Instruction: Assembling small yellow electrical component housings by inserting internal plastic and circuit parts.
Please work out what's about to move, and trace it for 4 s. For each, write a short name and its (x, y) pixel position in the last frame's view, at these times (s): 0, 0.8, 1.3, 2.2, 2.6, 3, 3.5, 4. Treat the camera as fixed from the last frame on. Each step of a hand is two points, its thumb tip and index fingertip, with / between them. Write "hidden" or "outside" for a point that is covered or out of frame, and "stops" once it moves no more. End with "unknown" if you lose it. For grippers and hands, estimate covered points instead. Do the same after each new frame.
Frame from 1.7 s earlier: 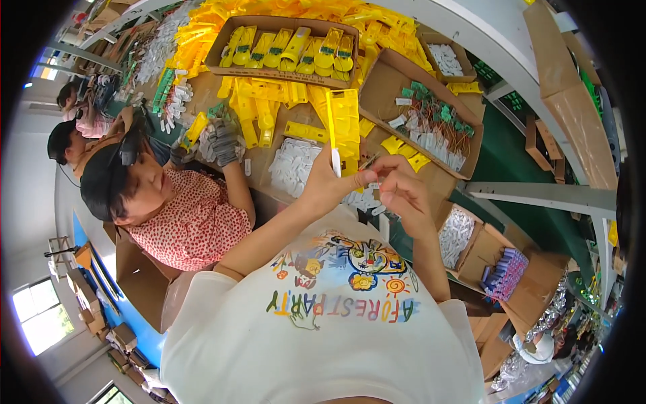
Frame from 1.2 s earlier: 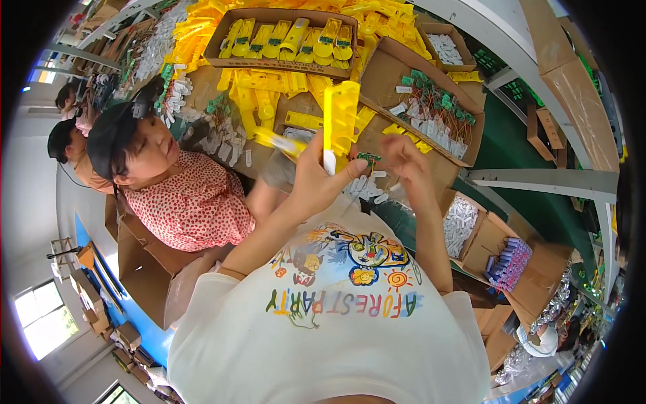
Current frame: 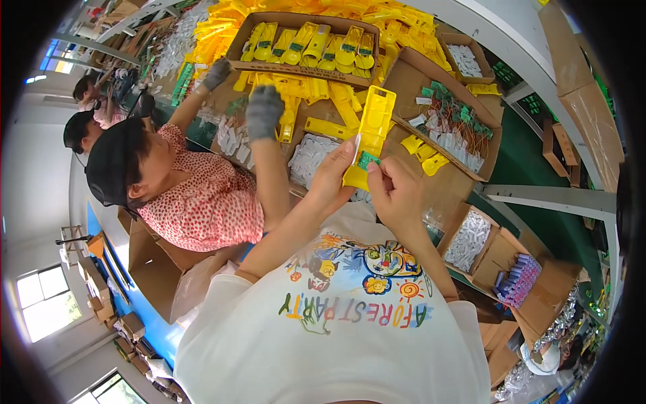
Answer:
yellow plastic housing: (370, 136) (379, 140) (381, 140) (380, 144) (402, 148) (404, 152) (392, 143) (360, 135)
green circuit board with wired white part: (368, 161) (367, 167) (369, 170) (371, 168) (384, 169) (385, 170) (382, 164) (360, 154)
small white oval plastic piece: (356, 146) (359, 154) (358, 160) (373, 162) (379, 162) (380, 163) (376, 152) (350, 142)
left hand: (347, 141)/(368, 134) (353, 148)/(368, 135) (363, 163)/(372, 142) (370, 164)/(377, 144) (383, 176)/(389, 143) (385, 180)/(392, 147) (371, 155)/(390, 149) (343, 142)/(366, 140)
right hand: (374, 167)/(380, 178) (373, 171)/(380, 182) (375, 175)/(382, 189) (373, 173)/(371, 164) (386, 168)/(381, 164) (388, 168)/(386, 164) (387, 158)/(379, 160) (455, 149)/(432, 136)

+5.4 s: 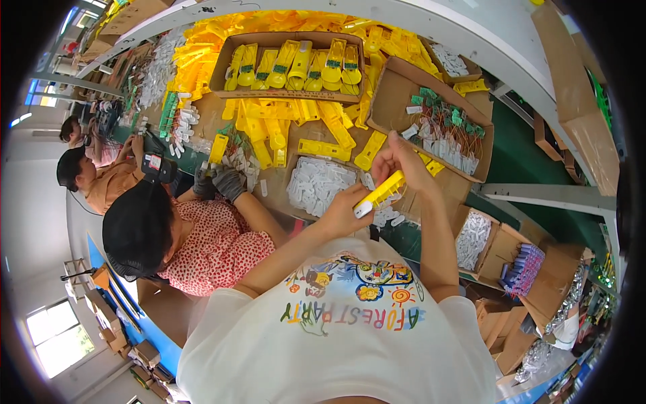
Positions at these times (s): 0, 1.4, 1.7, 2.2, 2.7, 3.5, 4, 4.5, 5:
yellow plastic housing: (384, 190) (318, 64) stops
yellow plastic housing: (370, 149) (342, 182) (339, 181) (363, 184) (363, 182) (358, 130) (347, 158) (376, 168) (371, 169)
green circuit board with wired white part: hidden hidden hidden hidden hidden (407, 155) (392, 192) (375, 198) (366, 197)
small white oval plastic piece: hidden hidden (373, 185) (372, 193) (362, 192) (357, 163) (353, 197) (355, 190) (356, 183)
left hand: (371, 212)/(373, 198) (354, 179)/(357, 180) (350, 180)/(347, 181) (361, 176)/(374, 191) (358, 175)/(376, 184) (382, 170)/(368, 151) (374, 187)/(365, 172) (357, 178)/(385, 169) (352, 180)/(372, 162)
right hand: (393, 133)/(374, 175) (373, 188)/(374, 191) (379, 189)/(382, 181) (375, 186)/(372, 192) (385, 158)/(384, 166) (412, 157)/(407, 146) (393, 199)/(395, 206) (378, 204)/(387, 210) (374, 202)/(377, 209)

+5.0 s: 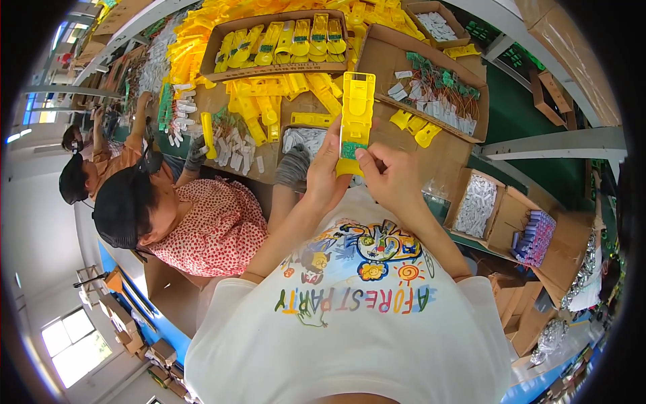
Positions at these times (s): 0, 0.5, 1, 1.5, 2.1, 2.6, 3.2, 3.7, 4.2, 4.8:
yellow plastic housing: (355, 122) (360, 124) (358, 125) (366, 123) (392, 132) (370, 126) (344, 118) (348, 126) (366, 134) (333, 84)
green circuit board with wired white part: (352, 150) (353, 153) (354, 153) (358, 149) (375, 157) (369, 147) (346, 137) (349, 150) hidden hidden
small white oval plastic piece: (341, 137) (343, 139) (340, 143) (353, 147) (368, 152) (352, 141) (334, 129) (338, 146) (363, 161) (324, 107)
left hand: (335, 132)/(356, 116) (337, 135)/(357, 120) (349, 150)/(358, 129) (357, 148)/(365, 131) (376, 167)/(380, 132) (352, 139)/(372, 123) (329, 129)/(345, 116) (363, 150)/(362, 138) (369, 163)/(360, 142) (337, 111)/(332, 101)
right hand: (360, 154)/(366, 162) (361, 152)/(372, 164) (361, 157)/(362, 154) (365, 154)/(363, 147) (377, 157)/(373, 147) (378, 146)/(367, 148) (417, 137)/(394, 124) (410, 113)/(411, 102) (373, 97)/(375, 81) (389, 98)/(380, 94)

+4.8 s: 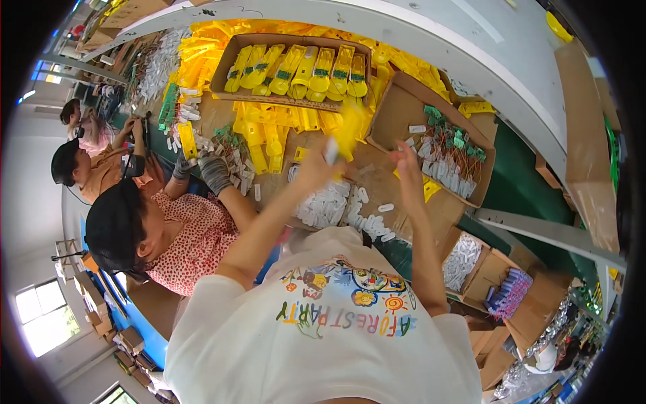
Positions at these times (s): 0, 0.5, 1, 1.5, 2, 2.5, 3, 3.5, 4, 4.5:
yellow plastic housing: (345, 131) (276, 63) stops
yellow plastic housing: (334, 140) (334, 138) (343, 197) (334, 200) (359, 201) (362, 201) (332, 196) (343, 142) (337, 167) (325, 171)
green circuit board with wired white part: hidden hidden hidden hidden hidden hidden (429, 110) (420, 163) (380, 209) (380, 205)
small white oval plastic piece: hidden hidden hidden (382, 205) (364, 218) (362, 217) (324, 202) (339, 177) (339, 211) (331, 211)
left hand: (344, 159)/(340, 147) (325, 155)/(323, 135) (324, 201)/(324, 176) (345, 202)/(344, 200) (354, 196)/(368, 203) (357, 194)/(373, 208) (319, 186)/(344, 186) (366, 183)/(355, 160) (371, 212)/(355, 183) (367, 213)/(358, 194)
right hand: (399, 159)/(390, 149) (348, 155)/(355, 154) (365, 201)/(357, 202) (388, 209)/(389, 205) (368, 215)/(377, 190) (364, 205)/(375, 189) (432, 121)/(431, 110) (419, 171)/(422, 151) (381, 212)/(392, 207) (377, 211)/(388, 201)

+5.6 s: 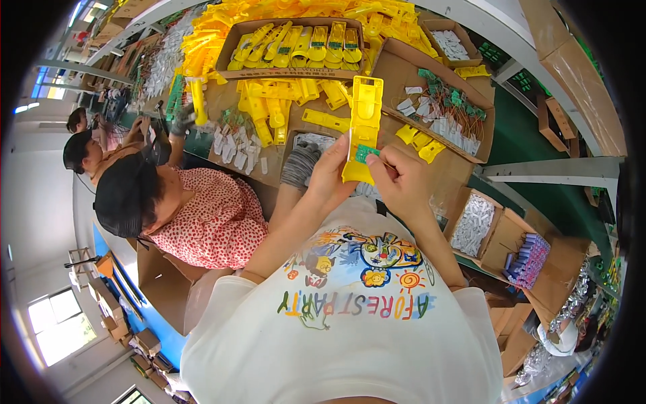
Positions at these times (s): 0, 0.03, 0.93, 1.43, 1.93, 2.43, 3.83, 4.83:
yellow plastic housing: (363, 129) (365, 130) (366, 133) (362, 135) (375, 138) (375, 139) (367, 142) (371, 153)
small white oval plastic piece: (350, 141) (353, 143) (350, 149) hidden hidden hidden (359, 165) (356, 174)
left hand: (345, 136)/(368, 127) (346, 136)/(369, 127) (343, 144)/(357, 128) (355, 154)/(364, 133) (365, 159)/(376, 141) (358, 142)/(377, 136) (369, 170)/(367, 152) (368, 178)/(368, 166)
right hand: (374, 157)/(387, 168) (373, 158)/(387, 169) (365, 162)/(371, 174) (367, 173)/(377, 175) (367, 173)/(365, 165) (374, 156)/(367, 160) (396, 115)/(384, 99) (385, 103)/(370, 120)

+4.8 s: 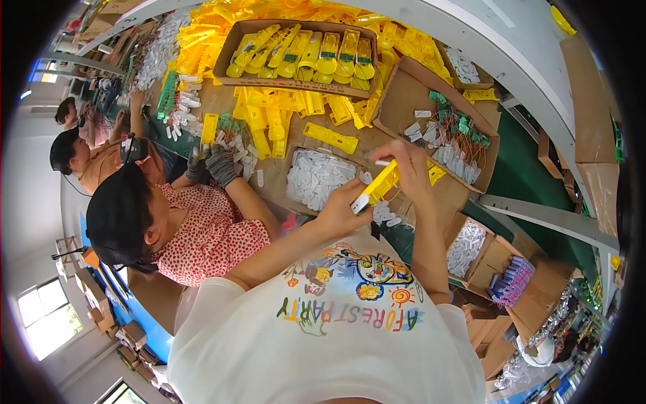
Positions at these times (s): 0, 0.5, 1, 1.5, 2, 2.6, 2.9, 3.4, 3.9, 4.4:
yellow plastic housing: (378, 186) (303, 52) (315, 47) stops
yellow plastic housing: (330, 137) (329, 137) (335, 172) (330, 188) (354, 184) (363, 181) (356, 175) (353, 164) (373, 161) (359, 184)
green circuit board with wired white part: hidden (303, 73) (316, 45) stops
green circuit board with wired white part: hidden hidden hidden hidden hidden hidden (437, 108) (449, 128) (398, 204) (390, 196)
small white oval plastic piece: (359, 203) (294, 67) hidden hidden hidden hidden hidden hidden hidden hidden
small white oval plastic piece: hidden hidden hidden (368, 178) (372, 189) (367, 195) (348, 183) (347, 173) (364, 195) (361, 214)
left hand: (371, 208)/(372, 196) (315, 82)/(305, 73) (343, 170)/(339, 169) (339, 188)/(342, 187) (367, 191)/(365, 186) (358, 173)/(372, 191) (345, 167)/(368, 172) (362, 172)/(366, 169) (394, 204)/(385, 172) (380, 197)/(370, 180)
right hand: (400, 139)/(381, 150) (344, 146)/(347, 140) (350, 186)/(347, 180) (373, 186)/(375, 181) (377, 188)/(372, 192) (367, 190)/(368, 194) (427, 115)/(426, 109) (454, 133)/(455, 121) (398, 210)/(403, 199) (388, 204)/(397, 197)

